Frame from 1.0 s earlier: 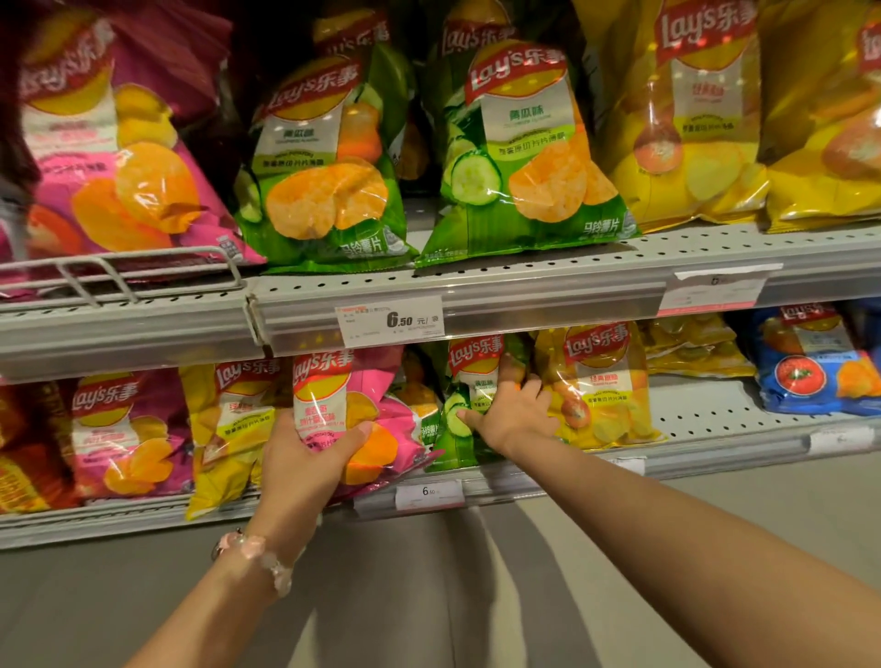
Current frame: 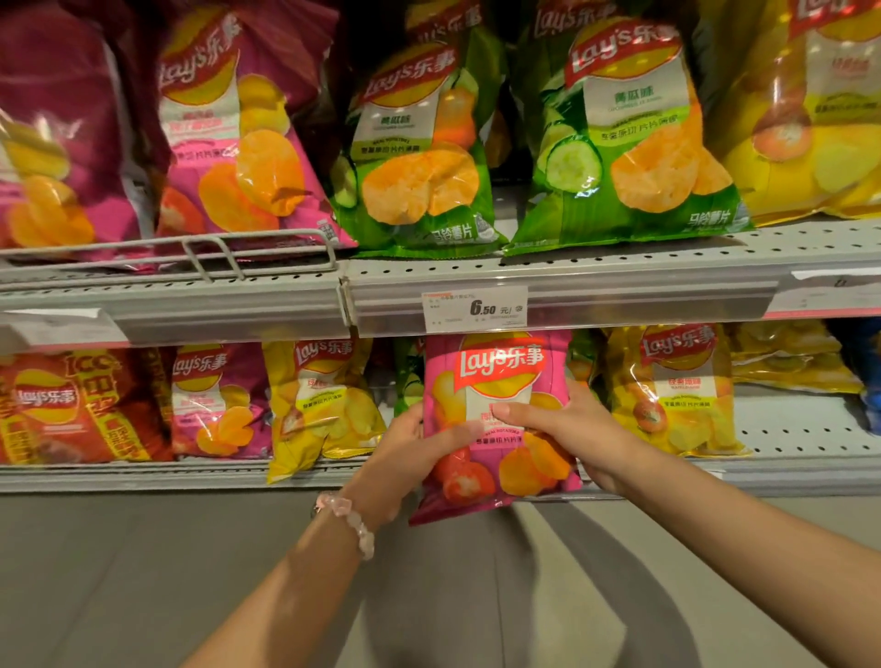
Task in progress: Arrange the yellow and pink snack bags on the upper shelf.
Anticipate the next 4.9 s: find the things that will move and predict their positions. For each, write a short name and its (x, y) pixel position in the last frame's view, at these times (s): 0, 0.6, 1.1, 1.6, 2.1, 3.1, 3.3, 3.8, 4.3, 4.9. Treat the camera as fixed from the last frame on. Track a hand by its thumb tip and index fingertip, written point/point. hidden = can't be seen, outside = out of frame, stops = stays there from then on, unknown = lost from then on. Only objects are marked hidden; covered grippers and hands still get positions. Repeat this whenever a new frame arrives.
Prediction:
pink Lay's chip bag: (496, 420) (466, 403) (458, 391) (376, 378) (356, 389) (340, 395) stops
yellow Lay's chip bag: (321, 402) (314, 395) (295, 399) (184, 422) (165, 419) (462, 418) (548, 418) (816, 383) (849, 383) (817, 383)
left hand: (486, 429)/(477, 405) (344, 398)/(265, 387) (314, 406)/(292, 390) (185, 452)/(223, 398) (179, 448)/(208, 397) (476, 452)/(437, 395) (569, 459)/(501, 387) (694, 487)/(640, 349) (674, 470)/(682, 361) (666, 466)/(681, 364)
right hand: (492, 414)/(495, 376) (453, 393)/(454, 373) (437, 375)/(463, 362) (347, 343)/(401, 349) (327, 372)/(384, 359) (450, 385)/(492, 356) (541, 380)/(569, 354) (813, 345)/(845, 318) (853, 358)/(859, 335) (825, 357)/(831, 326)

